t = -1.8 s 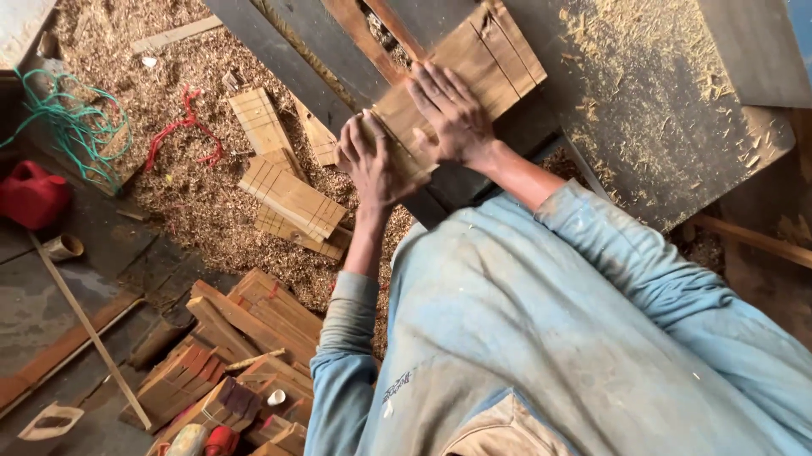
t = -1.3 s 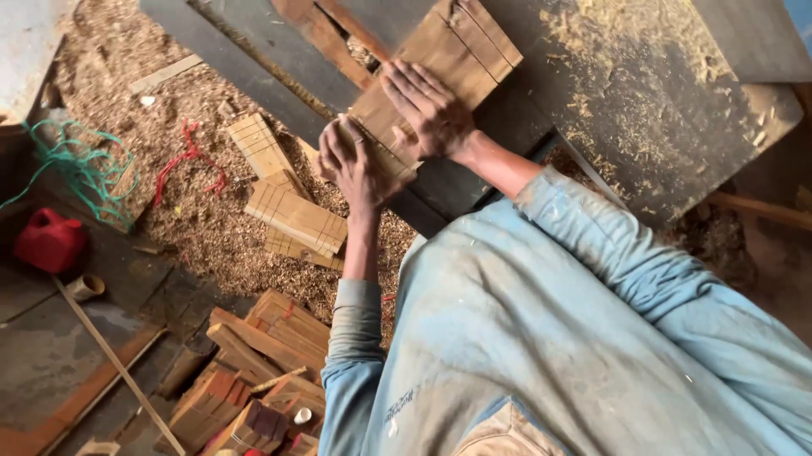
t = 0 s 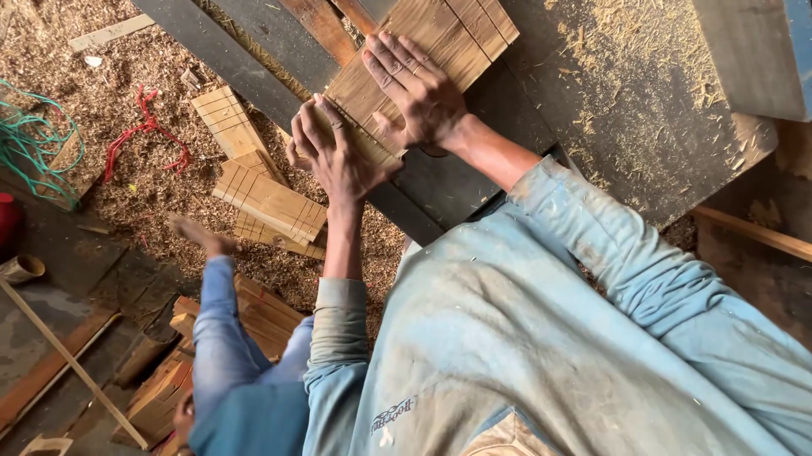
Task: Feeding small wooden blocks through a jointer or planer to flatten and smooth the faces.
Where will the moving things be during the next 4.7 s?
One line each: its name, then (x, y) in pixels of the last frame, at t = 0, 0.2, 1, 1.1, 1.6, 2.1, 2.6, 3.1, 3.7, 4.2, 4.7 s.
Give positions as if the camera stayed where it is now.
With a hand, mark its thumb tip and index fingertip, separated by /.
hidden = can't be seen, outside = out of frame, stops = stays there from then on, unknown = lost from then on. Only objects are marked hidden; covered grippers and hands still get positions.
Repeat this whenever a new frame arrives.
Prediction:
wooden block with stepped ends: (412, 70) (408, 67) (415, 47) (412, 44) (408, 30) outside (362, 145) (362, 173) (470, 160) (476, 155) (467, 143)
left hand: (406, 160)/(326, 103) (405, 159)/(324, 103) (405, 146)/(321, 82) (406, 142)/(326, 76) (402, 133)/(333, 71) (400, 97)/(312, 38) (348, 228)/(318, 206) (337, 257)/(321, 232) (441, 220)/(383, 168) (428, 201)/(402, 173) (453, 225)/(390, 172)
right hand: (375, 109)/(370, 50) (371, 110)/(366, 47) (372, 92)/(367, 31) (370, 89)/(365, 30) (372, 69)/(364, 6) (360, 53)/outside (528, 232)/(517, 222) (552, 226)/(541, 208) (485, 198)/(477, 181) (456, 179)/(446, 136) (440, 188)/(437, 134)

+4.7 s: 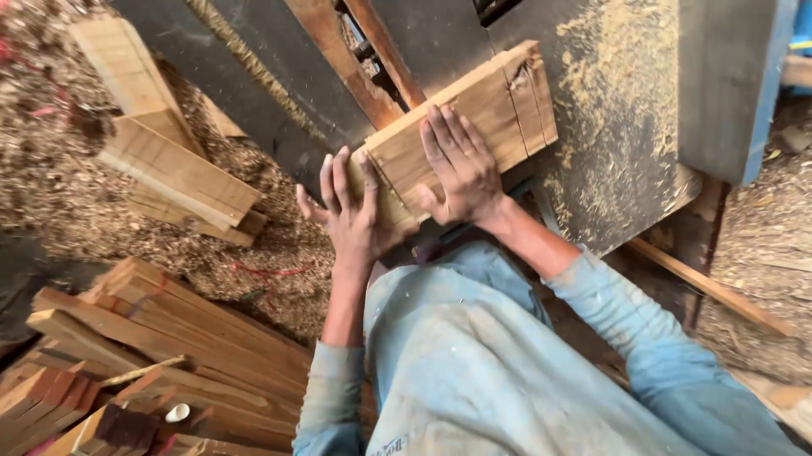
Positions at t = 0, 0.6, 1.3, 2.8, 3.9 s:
wooden block with stepped ends: (457, 137) (440, 118) (441, 115) (458, 58) (329, 100)
left hand: (426, 223)/(361, 157) (415, 206)/(351, 144) (413, 201)/(344, 133) (411, 161)/(331, 74) (270, 199)/(275, 169)
right hand: (421, 184)/(427, 121) (420, 152)/(415, 114) (408, 154)/(413, 99) (405, 98)/(407, 37) (510, 298)/(503, 289)

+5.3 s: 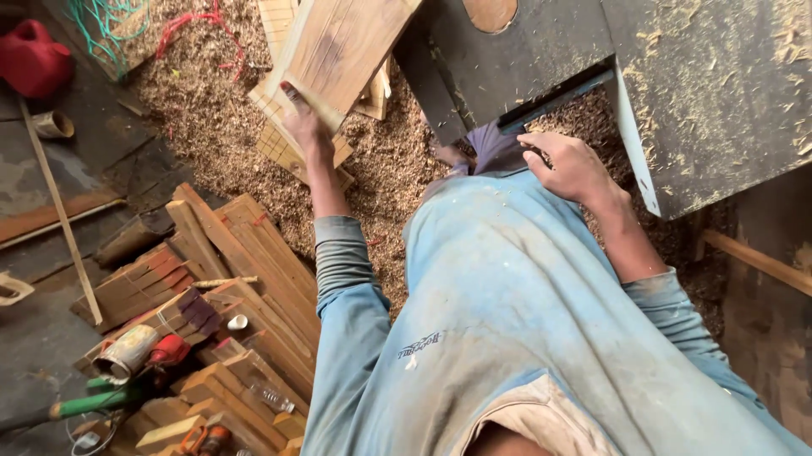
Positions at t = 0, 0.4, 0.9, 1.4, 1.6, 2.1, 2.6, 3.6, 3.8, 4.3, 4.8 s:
wooden block with stepped ends: (349, 44) (403, 65) (433, 43) (444, 20) (446, 18) (447, 13) outside outside outside outside outside
left hand: (288, 91)/(310, 106) (338, 74)/(340, 95) (374, 64)/(352, 71) (376, 50)/(324, 39) (380, 42)/(347, 13) (368, 74)/(354, 12) (404, 77)/outside (409, 63)/outside (410, 60)/outside (413, 67)/outside (413, 56)/outside
right hand: (527, 155)/(521, 137) (468, 121)/(460, 96) (407, 70)/(420, 12) (407, 49)/outside (409, 42)/outside (395, 34)/outside (397, 26)/outside (397, 7)/outside (398, 1)/outside outside outside

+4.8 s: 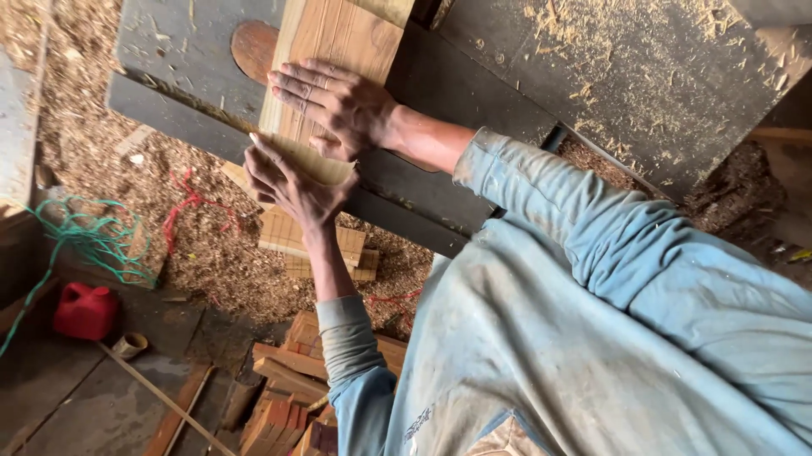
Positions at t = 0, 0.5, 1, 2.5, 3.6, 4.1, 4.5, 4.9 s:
wooden block with stepped ends: (332, 76) (304, 64) (407, 180) (384, 173) (362, 152) (363, 154) (354, 140) (348, 136)
left hand: (355, 162)/(255, 140) (355, 162)/(255, 154) (412, 270)/(337, 236) (345, 219)/(328, 212) (342, 209)/(292, 203) (382, 237)/(308, 204) (366, 225)/(297, 195) (360, 219)/(289, 190)
right hand: (310, 130)/(279, 82) (307, 127)/(263, 86) (398, 249)/(375, 204) (381, 192)/(364, 156) (357, 187)/(335, 148) (355, 188)/(337, 148) (347, 179)/(331, 140) (338, 173)/(321, 135)

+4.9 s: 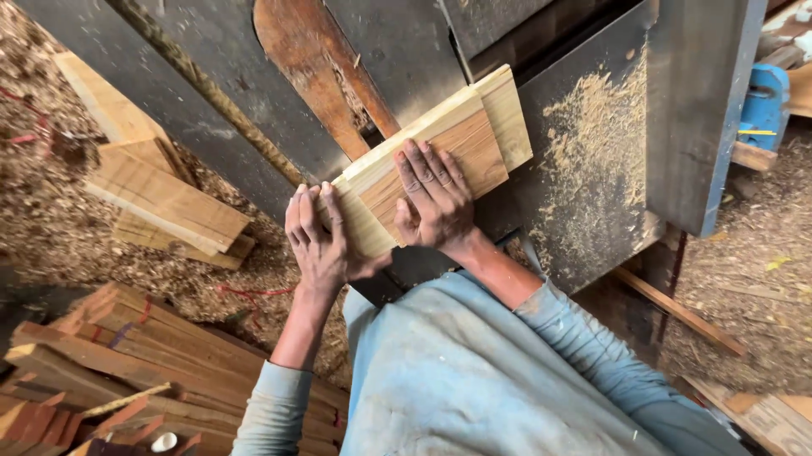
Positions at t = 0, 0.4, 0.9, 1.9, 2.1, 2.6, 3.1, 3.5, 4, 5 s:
wooden block with stepped ends: (429, 165) (431, 153) (434, 141) (434, 122) (422, 102) (359, 137) (297, 232) (279, 225) (268, 280) hidden
left hand: (393, 245)/(324, 185) (387, 239)/(317, 177) (388, 228)/(307, 162) (377, 220)/(302, 155) (374, 213)/(284, 164) (343, 273)/(270, 206) (253, 330)/(266, 266) (278, 285)/(260, 259) (261, 319)/(238, 306) (249, 179)/(226, 194)
right hand: (403, 198)/(403, 150) (403, 191)/(402, 141) (399, 181)/(398, 126) (393, 159)/(392, 103) (383, 154)/(378, 88) (461, 314)/(446, 306) (477, 300)/(471, 290) (448, 308)/(437, 297) (370, 240)/(357, 228) (380, 246)/(371, 217)

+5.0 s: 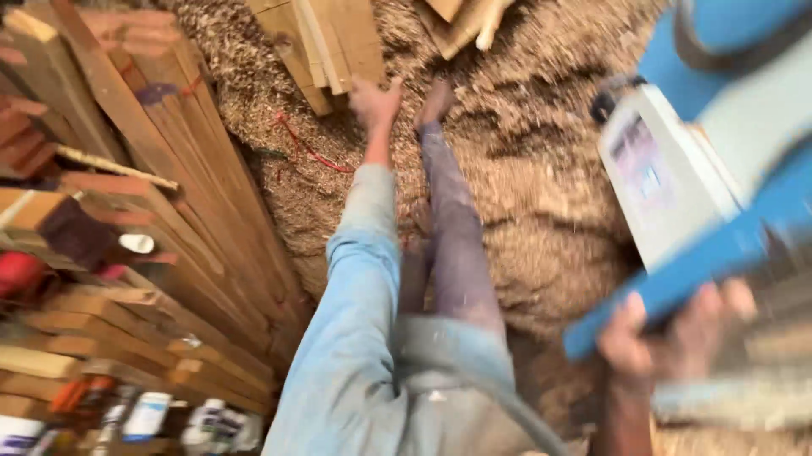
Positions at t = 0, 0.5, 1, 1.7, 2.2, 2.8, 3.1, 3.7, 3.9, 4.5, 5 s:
long wooden block with saw cuts: (340, 35) (369, 98) (405, 175) (586, 361) (734, 337) (797, 315) (807, 303) outside outside outside outside

